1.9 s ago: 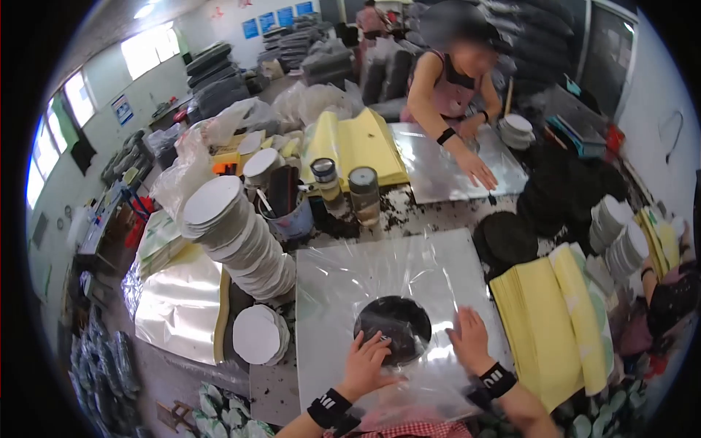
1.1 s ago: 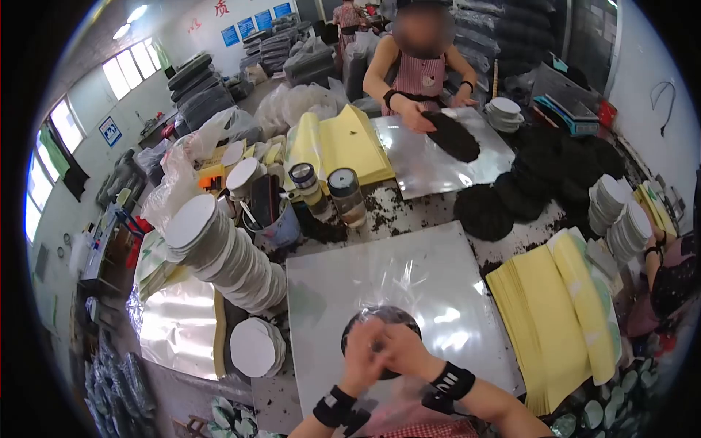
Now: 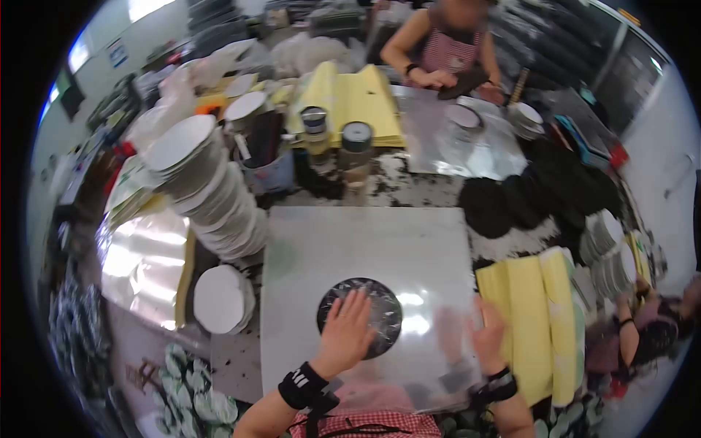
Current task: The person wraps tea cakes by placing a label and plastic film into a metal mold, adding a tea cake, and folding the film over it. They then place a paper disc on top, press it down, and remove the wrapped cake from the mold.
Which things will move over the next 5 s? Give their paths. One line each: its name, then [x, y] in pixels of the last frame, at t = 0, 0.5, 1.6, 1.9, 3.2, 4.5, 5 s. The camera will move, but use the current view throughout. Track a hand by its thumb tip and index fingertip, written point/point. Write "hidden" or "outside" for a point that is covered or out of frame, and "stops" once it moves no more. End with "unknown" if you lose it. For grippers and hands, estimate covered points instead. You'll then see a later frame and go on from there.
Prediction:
round metal mold: [360, 318] [360, 318] [360, 318] [360, 318] [378, 351] [367, 315] [367, 315]
dark round tea cake: [360, 318] [360, 318] [360, 318] [360, 318] [269, 390] hidden hidden
dark round tea cake: [486, 207] [486, 207] [486, 207] [486, 207] [486, 207] [486, 207] [505, 200]
clear plastic film: [363, 318] [363, 318] hidden hidden [269, 390] hidden hidden
round green and white label: hidden hidden [360, 318] [362, 319] [269, 390] hidden hidden
white paper disc: [220, 299] [220, 299] [220, 299] [220, 299] [220, 299] [218, 296] [277, 304]
yellow label backing sheet: [559, 323] [533, 329] [526, 330] [526, 330] [526, 330] [526, 330] hidden
left hand: [374, 332]/[366, 300] [360, 328]/[374, 309] [375, 343]/[373, 312] [378, 338]/[376, 307] [246, 367]/[249, 358] [230, 325]/[220, 309] [275, 334]/[277, 326]
right hand: [468, 317]/[478, 303] [523, 343]/[525, 344] [375, 357]/[382, 314] [367, 322]/[373, 284] [412, 337]/[412, 325] [437, 406]/[427, 394] [507, 232]/[510, 222]

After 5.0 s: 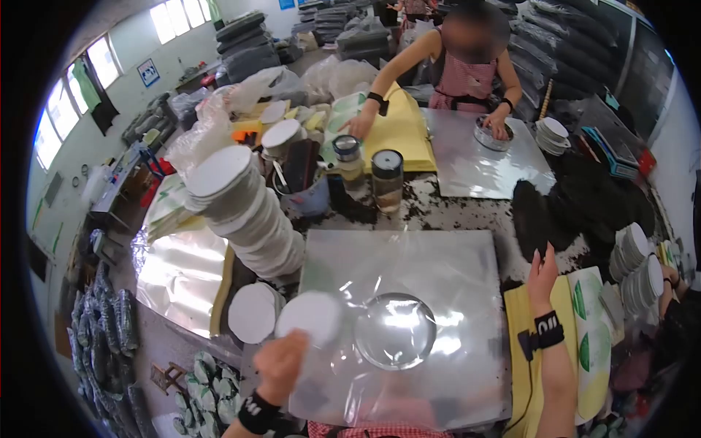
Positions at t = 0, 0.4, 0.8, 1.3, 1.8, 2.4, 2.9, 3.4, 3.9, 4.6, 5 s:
dark round tea cake: [531, 221] [401, 323] [396, 325] [397, 329] [393, 330] [381, 332] stops
clear plastic film: [394, 328] [394, 328] [394, 328] [394, 328] [393, 330] [393, 332] [391, 328] [382, 326] [375, 329] stops
left hand: [304, 347]/[307, 340] [381, 360]/[380, 342] [384, 344]/[384, 303] [375, 335]/[377, 314] [379, 426]/[391, 412] [397, 376]/[384, 350] [385, 346]/[373, 335] [367, 343]/[350, 321] [382, 341]/[368, 314] [393, 350]/[383, 312] [400, 354]/[384, 314]
right hand: [533, 253]/[536, 243] [445, 332]/[451, 310] [405, 326]/[403, 301] [401, 337]/[401, 310] [396, 349]/[380, 313] [461, 373]/[465, 361] [471, 357]/[473, 347] [386, 334]/[380, 318] [383, 320]/[375, 307] [387, 339]/[388, 336] [532, 342]/[536, 334]

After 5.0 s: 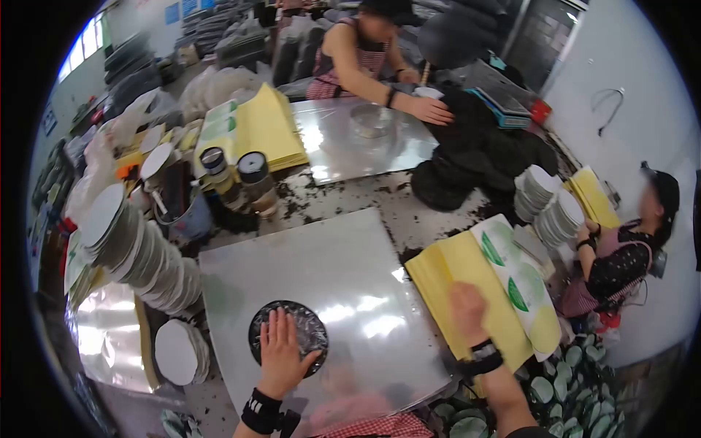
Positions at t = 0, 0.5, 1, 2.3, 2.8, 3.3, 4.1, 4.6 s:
round metal mold: [288, 339] [288, 339] [288, 339] [273, 368] [316, 380] [318, 381] [296, 338] [296, 338]
dark round tea cake: [288, 339] [288, 339] [288, 339] [283, 354] [254, 395] hidden hidden hidden
clear plastic film: [290, 337] [290, 337] hidden [287, 351] [258, 392] hidden hidden hidden
clear plastic film: hidden hidden hidden hidden [293, 324] [306, 335] [310, 326] [310, 326]
round green and white label: [526, 289] [555, 278] [282, 346] [279, 351] [250, 398] hidden hidden hidden
left hand: [319, 353]/[287, 317] [316, 351]/[288, 317] [310, 357]/[296, 327] [323, 363]/[305, 339] [229, 382]/[226, 374] [271, 429]/[265, 425] [199, 373]/[186, 360] [197, 374]/[184, 358]
right hand: [452, 303]/[452, 294] [556, 296]/[557, 292] [315, 376]/[297, 341] [295, 334]/[284, 326] [344, 344]/[339, 336] [363, 404]/[354, 382] [412, 424]/[398, 415] [433, 217]/[440, 196]

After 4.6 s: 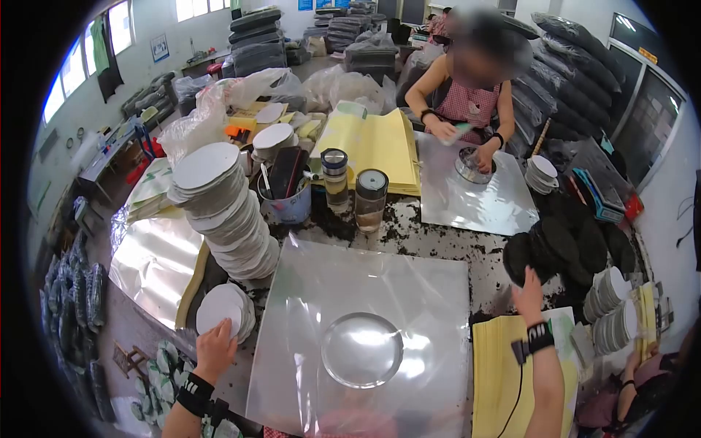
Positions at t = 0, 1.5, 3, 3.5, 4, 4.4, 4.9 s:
dark round tea cake: [521, 260] [361, 350] [357, 364] stops
clear plastic film: [363, 345] [363, 345] [356, 352] [361, 355] [360, 361] stops
left hand: [233, 340]/[227, 321] [353, 378]/[355, 356] [347, 370]/[339, 359] [364, 374]/[351, 339] [354, 374]/[355, 355] [366, 385]/[366, 351] [366, 382]/[368, 353]
right hand: [513, 290]/[526, 272] [364, 357]/[368, 331] [369, 353]/[400, 327] [391, 331]/[385, 321] [357, 378]/[360, 369] [369, 379]/[370, 374] [542, 347]/[546, 343]

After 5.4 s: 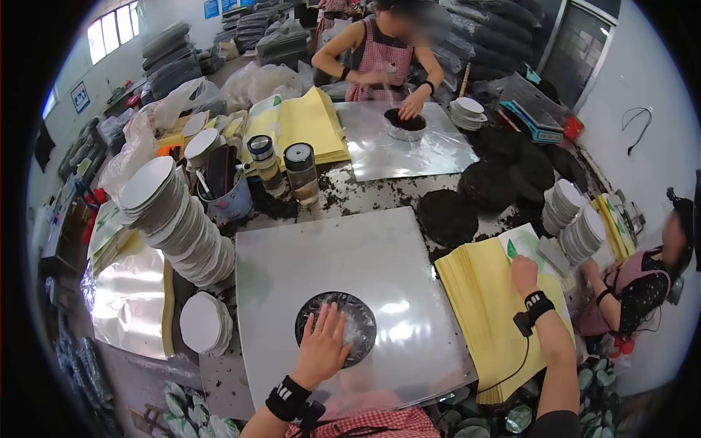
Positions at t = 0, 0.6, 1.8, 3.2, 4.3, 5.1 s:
round metal mold: [335, 330] [335, 330] [338, 366] [331, 319] stops
dark round tea cake: [447, 217] [447, 217] [447, 217] [447, 217] [458, 215] [447, 244]
round green and white label: [521, 247] [329, 324] [327, 338] hidden hidden hidden
left hand: [350, 345]/[342, 315] [355, 351]/[347, 321] [292, 343]/[287, 331] [237, 359]/[227, 340] [220, 336]/[219, 338] [219, 346]/[210, 337]
right hand: [513, 265]/[515, 264] [354, 352]/[350, 334] [371, 333]/[366, 324] [394, 406]/[385, 393] [479, 242]/[485, 228] [476, 269]/[480, 252]

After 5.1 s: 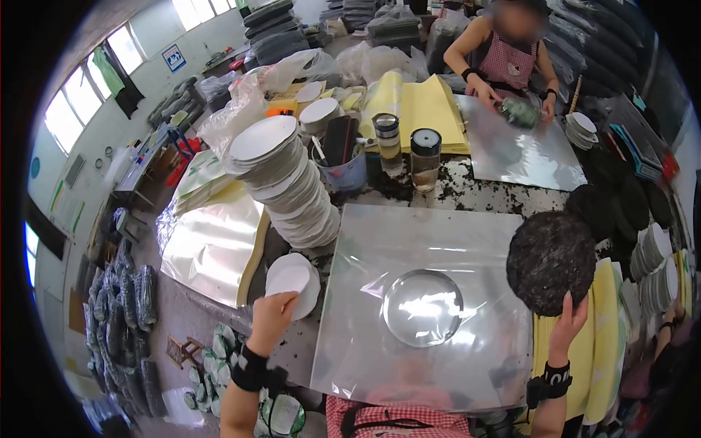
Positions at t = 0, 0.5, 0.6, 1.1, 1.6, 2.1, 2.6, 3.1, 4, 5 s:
dark round tea cake: [551, 263] [435, 302] [426, 301] [422, 308] stops
left hand: [302, 310]/[296, 299] [408, 333]/[411, 315] [409, 323]/[406, 296] [410, 323]/[417, 286] [349, 395]/[355, 390] [423, 357]/[417, 322] [421, 333]/[413, 315] [414, 317]/[403, 283] [432, 336]/[432, 296] [435, 331]/[428, 294]
right hand: [569, 295]/[577, 279] [474, 307]/[479, 289] [457, 306]/[473, 283] [434, 304]/[435, 289] [445, 327]/[433, 295] [440, 345]/[440, 320] [442, 366]/[462, 336] [426, 313]/[425, 300] [432, 322]/[438, 310] [619, 319]/[620, 334]

